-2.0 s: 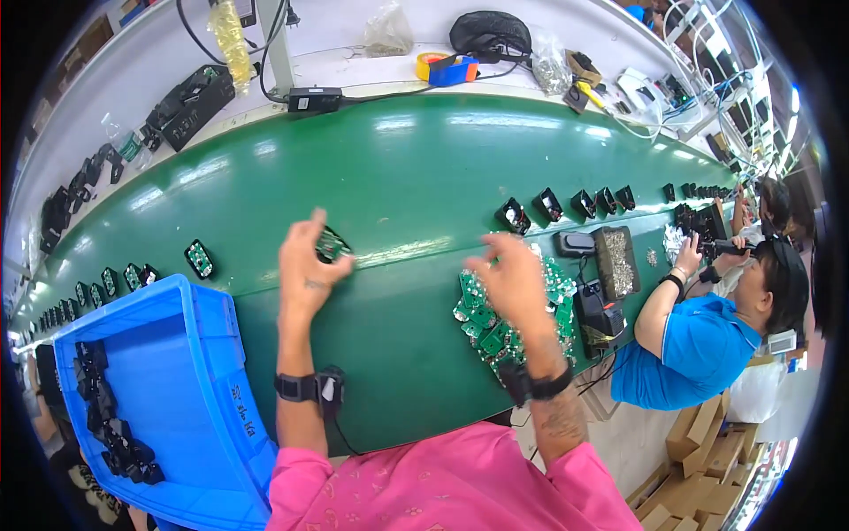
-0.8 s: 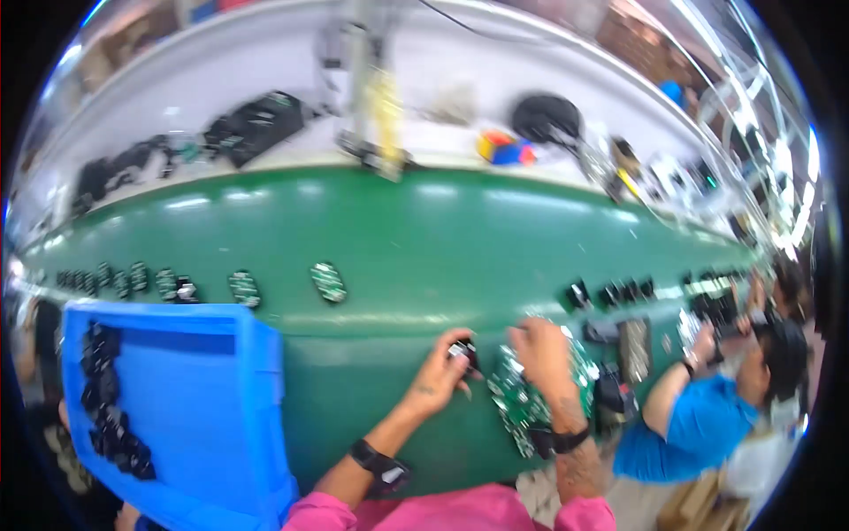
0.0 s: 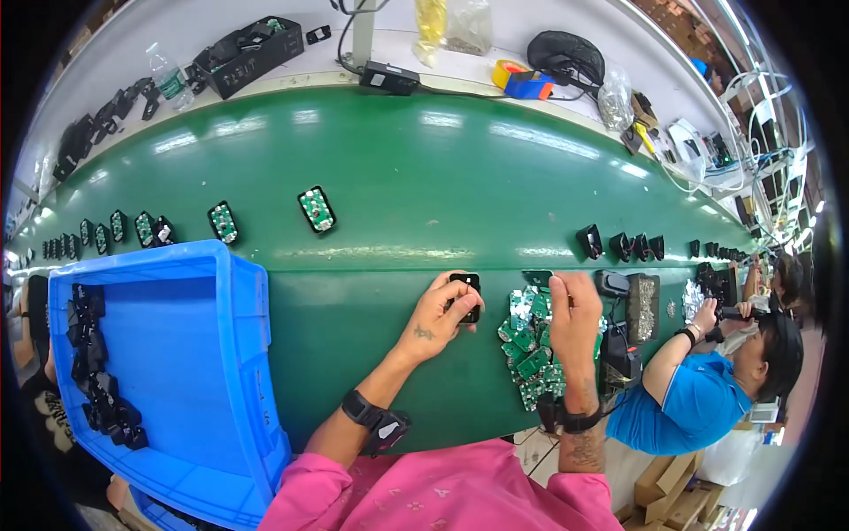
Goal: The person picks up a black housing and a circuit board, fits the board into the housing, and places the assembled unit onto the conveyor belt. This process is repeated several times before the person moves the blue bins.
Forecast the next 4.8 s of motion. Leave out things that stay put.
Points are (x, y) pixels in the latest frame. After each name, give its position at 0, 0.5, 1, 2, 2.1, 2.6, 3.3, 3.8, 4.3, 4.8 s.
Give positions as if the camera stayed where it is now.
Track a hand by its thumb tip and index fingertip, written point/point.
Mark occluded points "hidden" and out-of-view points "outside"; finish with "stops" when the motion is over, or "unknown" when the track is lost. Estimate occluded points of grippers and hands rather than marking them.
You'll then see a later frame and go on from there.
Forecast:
black plastic housing: (464, 296) (475, 329) (488, 316) (489, 312) (488, 310) (485, 292) (498, 301) (475, 301) (469, 307) (470, 315)
green circuit board: (539, 279) (485, 297) (497, 311) (483, 321) (482, 322) (487, 307) (495, 316) (476, 312) (466, 317) (474, 322)
left hand: (475, 298)/(476, 302) (483, 306)/(484, 323) (493, 326)/(499, 311) (489, 330)/(499, 289) (488, 330)/(499, 287) (482, 317)/(490, 275) (487, 325)/(507, 286) (473, 318)/(483, 278) (477, 330)/(479, 287) (475, 333)/(484, 294)
right hand: (555, 282)/(557, 277) (507, 318)/(504, 306) (513, 329)/(510, 315) (497, 318)/(489, 314) (498, 316)/(489, 313) (499, 316)/(500, 315) (503, 328)/(506, 331) (484, 324)/(488, 327) (486, 315)/(489, 316) (488, 312)/(484, 325)

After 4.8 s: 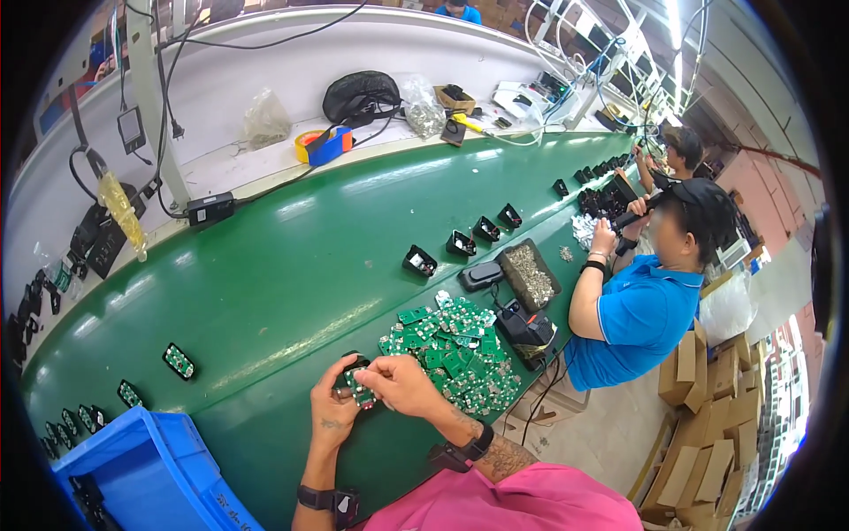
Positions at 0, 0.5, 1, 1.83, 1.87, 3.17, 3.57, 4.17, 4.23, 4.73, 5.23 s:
black plastic housing: (354, 380) (350, 372) (351, 382) (352, 373) (352, 373) (339, 381) (341, 380) (319, 374) (298, 364) (240, 334) (228, 336)
green circuit board: (358, 385) (352, 375) (350, 386) (353, 374) (352, 374) (348, 382) (339, 377) (320, 374) (298, 363) (240, 333) (228, 335)
left hand: (366, 393)/(354, 358) (353, 385)/(343, 352) (357, 385)/(350, 356) (348, 372)/(342, 352) (348, 371)/(343, 353) (341, 385)/(328, 373) (317, 368)/(340, 387) (344, 389)/(312, 352) (323, 377)/(286, 340) (282, 333)/(245, 292) (393, 283)/(374, 251)
right hand: (361, 372)/(368, 383) (359, 382)/(372, 388) (361, 389)/(371, 392) (362, 369)/(370, 367) (360, 370)/(365, 363) (352, 396)/(351, 356) (345, 400)/(343, 360) (349, 415)/(342, 377) (349, 428)/(341, 393) (355, 450)/(350, 436) (454, 381)/(460, 373)

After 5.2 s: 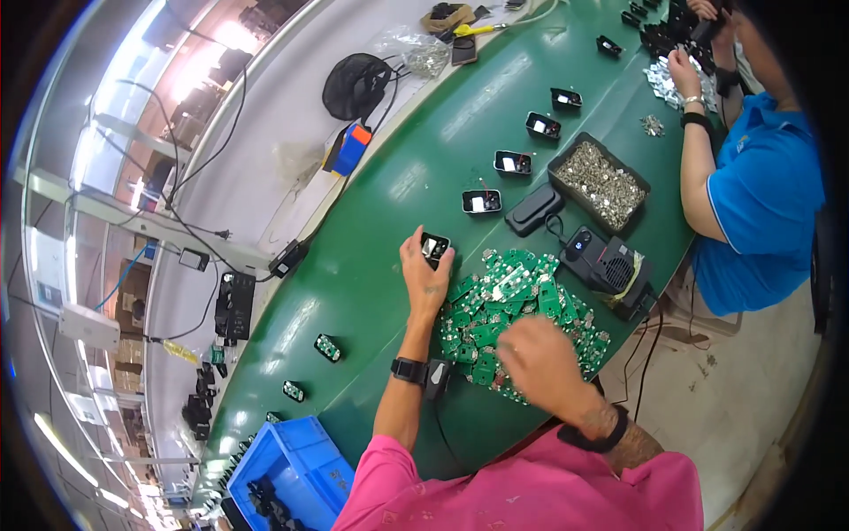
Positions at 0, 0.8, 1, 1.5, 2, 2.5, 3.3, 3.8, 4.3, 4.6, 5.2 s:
black plastic housing: (434, 248) (388, 416) (395, 406) (376, 419) (391, 412) (399, 414) (415, 432) (424, 442) (422, 439) (427, 437) (416, 441)
green circuit board: hidden hidden hidden hidden (445, 341) (443, 364) (441, 405) (444, 403) (450, 404) (455, 403) (464, 407)
left hand: (446, 253)/(415, 232) (424, 404)/(402, 393) (430, 394)/(402, 384) (396, 410)/(391, 401) (422, 403)/(418, 399) (425, 401)/(415, 397) (452, 426)/(437, 413) (455, 428)/(444, 418) (456, 426)/(453, 421) (462, 423)/(458, 419) (448, 433)/(445, 428)
right hand: (500, 359)/(507, 348) (543, 231)/(552, 212) (497, 242)/(512, 233) (454, 322)/(447, 307) (462, 351)/(454, 335) (437, 394)/(436, 390) (439, 396)/(442, 393) (446, 396)/(447, 393) (454, 398)/(452, 392) (458, 397)/(457, 392) (465, 398)/(466, 397)

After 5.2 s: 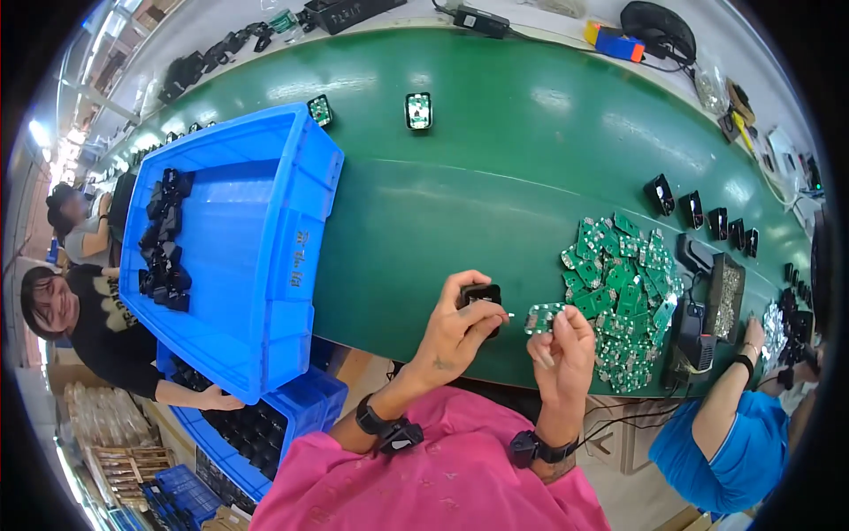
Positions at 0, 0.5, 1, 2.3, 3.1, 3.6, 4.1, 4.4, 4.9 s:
black plastic housing: (480, 305) (474, 293) (458, 278) (456, 278) (469, 284) (495, 303) (466, 285) (477, 297) (481, 294)
green circuit board: (545, 319) (508, 301) (497, 278) (468, 285) hidden hidden (474, 302) (483, 315) (484, 313)
left hand: (495, 323)/(500, 316) (487, 318)/(485, 304) (474, 299)/(476, 296) (457, 301)/(461, 257) (486, 300)/(492, 262) (504, 311)/(509, 268) (471, 313)/(469, 264) (479, 326)/(478, 275) (474, 325)/(486, 275)
right hand: (558, 313)/(556, 312) (518, 304)/(518, 310) (509, 282)/(509, 288) (488, 281)/(498, 271) (494, 283)/(503, 284) (506, 300)/(511, 296) (495, 315)/(496, 316) (497, 327)/(500, 328) (495, 326)/(499, 327)

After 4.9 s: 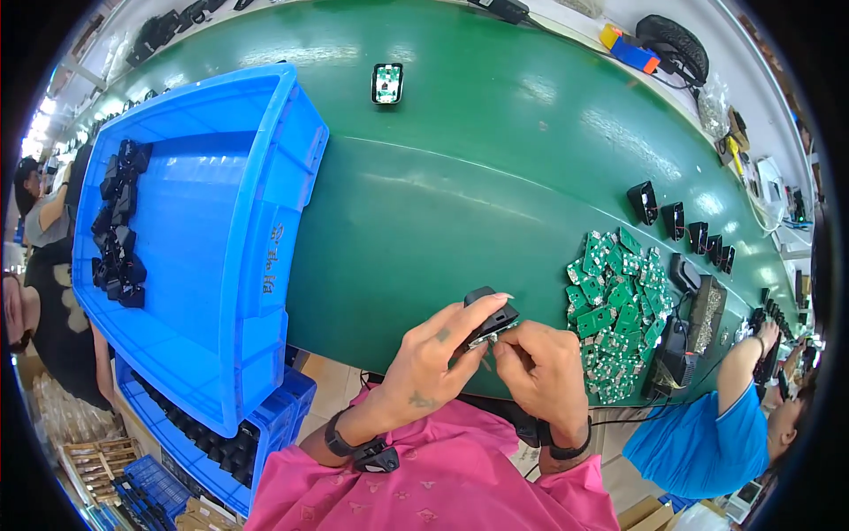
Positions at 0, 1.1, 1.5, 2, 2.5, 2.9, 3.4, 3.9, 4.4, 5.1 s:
black plastic housing: (490, 313) (470, 334) (475, 324) (483, 320) (476, 321) (480, 332) (477, 327) (468, 319) (473, 320) (485, 322)
green circuit board: (491, 333) (485, 336) (486, 353) (487, 334) (482, 335) (480, 351) (482, 336) (469, 326) (472, 323) (485, 325)
left hand: (478, 344)/(499, 294) (478, 347)/(498, 298) (486, 334)/(507, 298) (487, 320)/(485, 264) (481, 318)/(491, 269) (489, 327)/(499, 278) (478, 325)/(490, 277) (466, 328)/(469, 291) (461, 322)/(468, 291) (468, 323)/(472, 290)
right hand: (501, 347)/(505, 348) (515, 317)/(508, 324) (507, 320)/(513, 333) (509, 319)/(513, 319) (508, 317)/(509, 319) (502, 332)/(508, 338) (506, 316)/(512, 319) (487, 326)/(493, 336) (481, 327)/(491, 340) (494, 326)/(496, 288)

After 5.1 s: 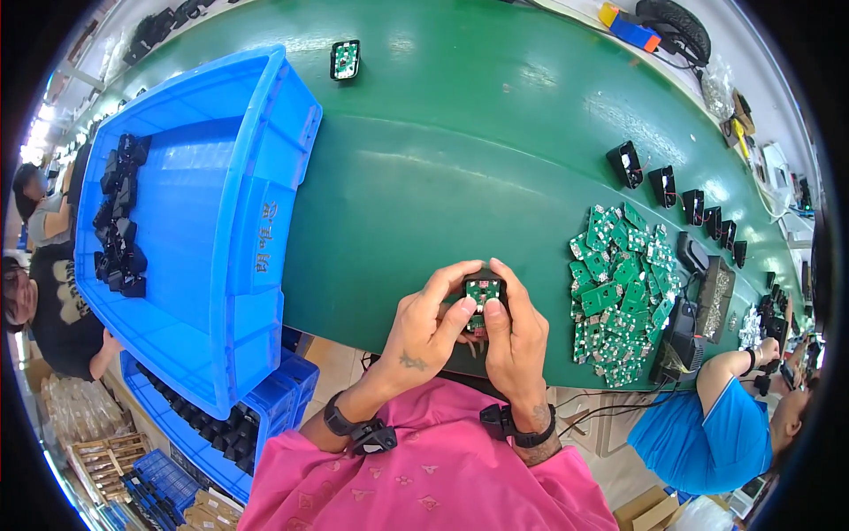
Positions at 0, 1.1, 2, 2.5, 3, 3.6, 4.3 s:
black plastic housing: (483, 295) (465, 315) (459, 290) (445, 67) (434, 56) (417, 55) (417, 55)
green circuit board: (483, 297) (469, 315) (456, 290) (445, 66) (434, 56) (417, 54) (417, 54)
left hand: (467, 297)/(471, 263) (484, 291)/(487, 257) (470, 302)/(456, 266) (452, 84)/(411, 62) (460, 74)/(412, 55) (462, 183)/(451, 193) (535, 173)/(519, 159)
right hand: (493, 300)/(496, 261) (491, 289)/(501, 253) (447, 329)/(478, 264) (472, 314)/(479, 295) (477, 311)/(482, 295) (493, 300)/(494, 283) (479, 315)/(474, 308)

